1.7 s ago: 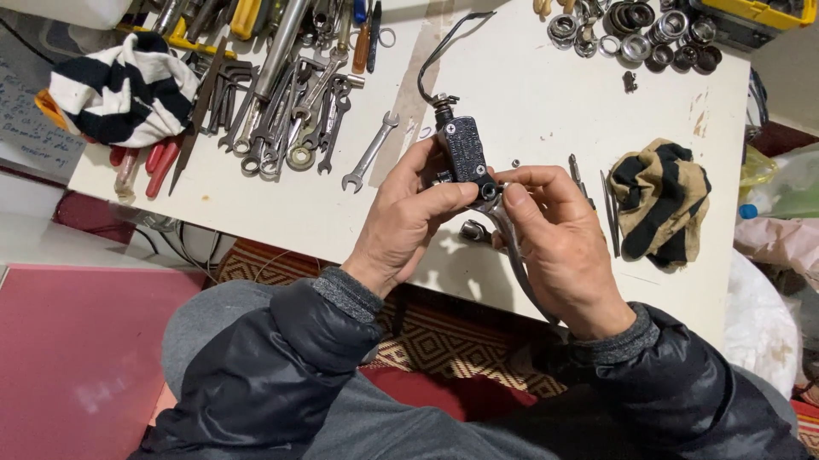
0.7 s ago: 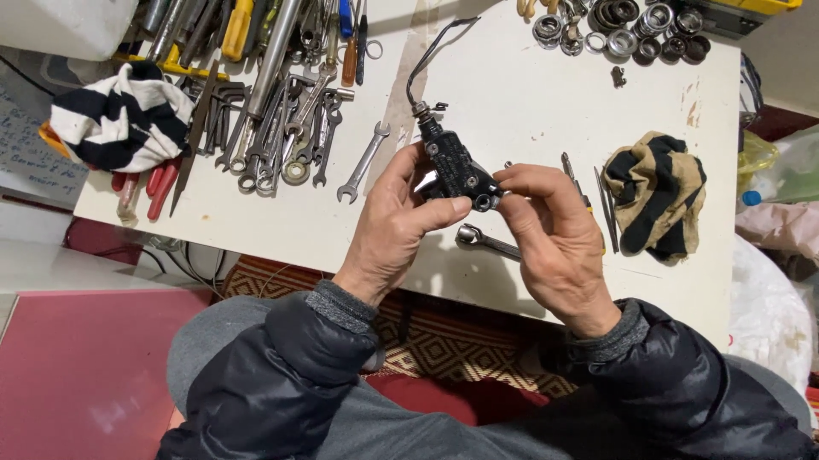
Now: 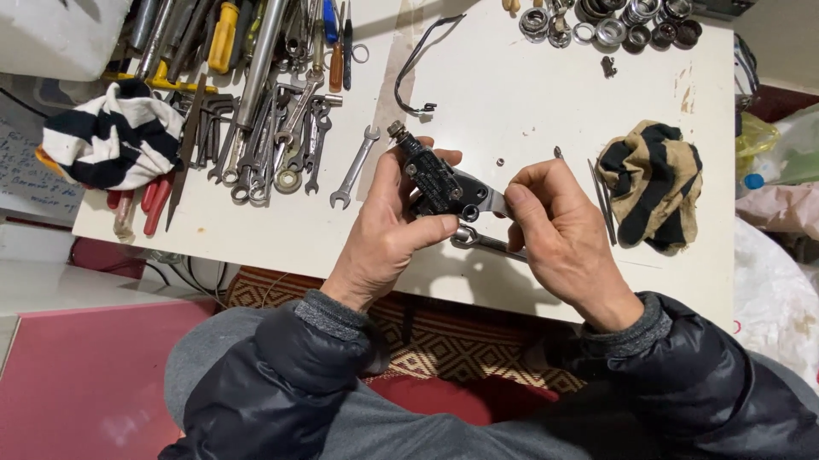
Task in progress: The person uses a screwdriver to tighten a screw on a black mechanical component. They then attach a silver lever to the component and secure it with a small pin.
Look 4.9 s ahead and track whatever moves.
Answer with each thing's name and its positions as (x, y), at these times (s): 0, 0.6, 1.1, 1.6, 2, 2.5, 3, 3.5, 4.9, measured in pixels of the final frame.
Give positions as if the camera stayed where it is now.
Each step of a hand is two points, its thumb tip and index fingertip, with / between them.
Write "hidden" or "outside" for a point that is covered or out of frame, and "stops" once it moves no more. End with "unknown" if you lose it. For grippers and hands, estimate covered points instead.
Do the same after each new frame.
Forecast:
silver brake lever: (496, 203) (498, 208) (496, 204) (492, 207) hidden hidden hidden hidden (517, 219)
left hand: (462, 229)/(433, 147) (453, 224)/(433, 147) (453, 214)/(432, 165) (457, 221)/(436, 162) (454, 221)/(440, 161) (460, 219)/(433, 155) (460, 223)/(436, 160) (462, 230)/(437, 160) (460, 200)/(439, 168)
right hand: (514, 182)/(509, 190) (510, 188)/(502, 194) (509, 194)/(497, 183) (502, 197)/(488, 185) (497, 200)/(485, 192) (495, 200)/(486, 188) (496, 202)/(502, 182) (496, 206)/(492, 181) (480, 219)/(510, 204)

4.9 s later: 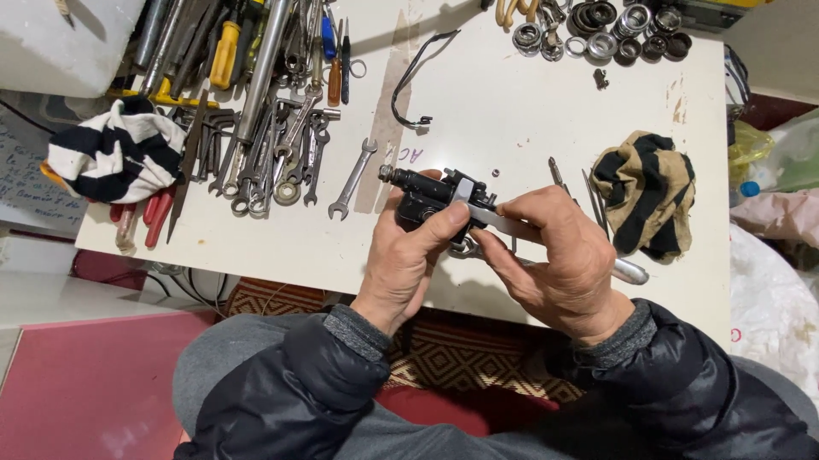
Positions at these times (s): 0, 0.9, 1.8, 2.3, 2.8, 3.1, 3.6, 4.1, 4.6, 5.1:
black brake master cylinder: (426, 201) (416, 195) (404, 161) (395, 158) (411, 158) (435, 159) (456, 165) (471, 168) stops
silver brake lever: (514, 229) (501, 229) (478, 260) (470, 259) (482, 267) (492, 270) (507, 278) stops
small metal nut: (495, 172) (495, 172) (495, 172) (506, 182) (519, 193) (514, 205) (511, 204) (519, 207) stops
left hand: (458, 210)/(437, 179) (456, 202)/(454, 186) (441, 196)/(417, 157) (431, 191)/(416, 160) (446, 200)/(434, 165) (468, 205)/(456, 165) (490, 215)/(476, 171) (501, 220)/(489, 174) stops
right hand: (478, 229)/(507, 214) (468, 231)/(495, 206) (532, 185)/(536, 174) (501, 178)/(504, 175) (528, 199)/(514, 180) (522, 210)/(512, 191) (515, 208)/(511, 193) (526, 205)/(520, 212) (531, 185)/(538, 232) (530, 204)/(520, 198)

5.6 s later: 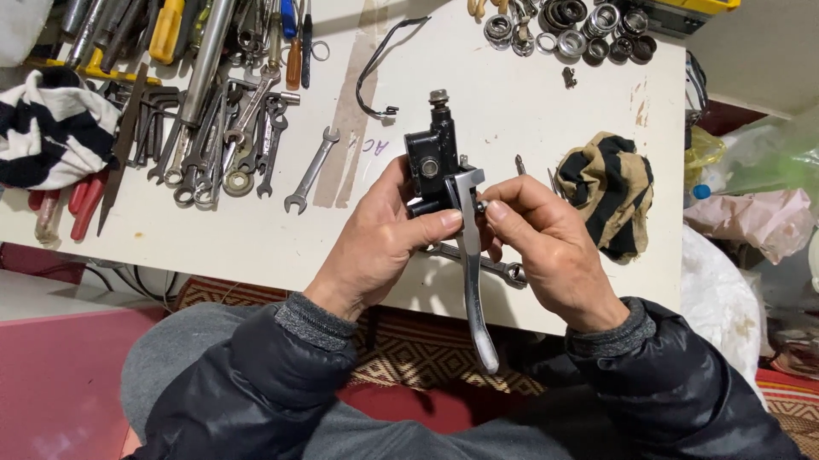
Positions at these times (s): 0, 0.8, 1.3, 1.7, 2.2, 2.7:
black brake master cylinder: (433, 161) (430, 163) (434, 168) (429, 167) (427, 171) (417, 169)
silver brake lever: (471, 275) (467, 274) (467, 274) (467, 274) (464, 277) (449, 274)
left hand: (460, 214)/(450, 166) (455, 215)/(446, 165) (456, 221)/(448, 169) (452, 219)/(446, 168) (453, 221)/(441, 174) (440, 216)/(425, 168)
right hand: (492, 206)/(476, 212) (489, 205)/(474, 215) (483, 200)/(482, 230) (480, 203)/(477, 226) (481, 207)/(477, 226) (485, 191)/(468, 213)

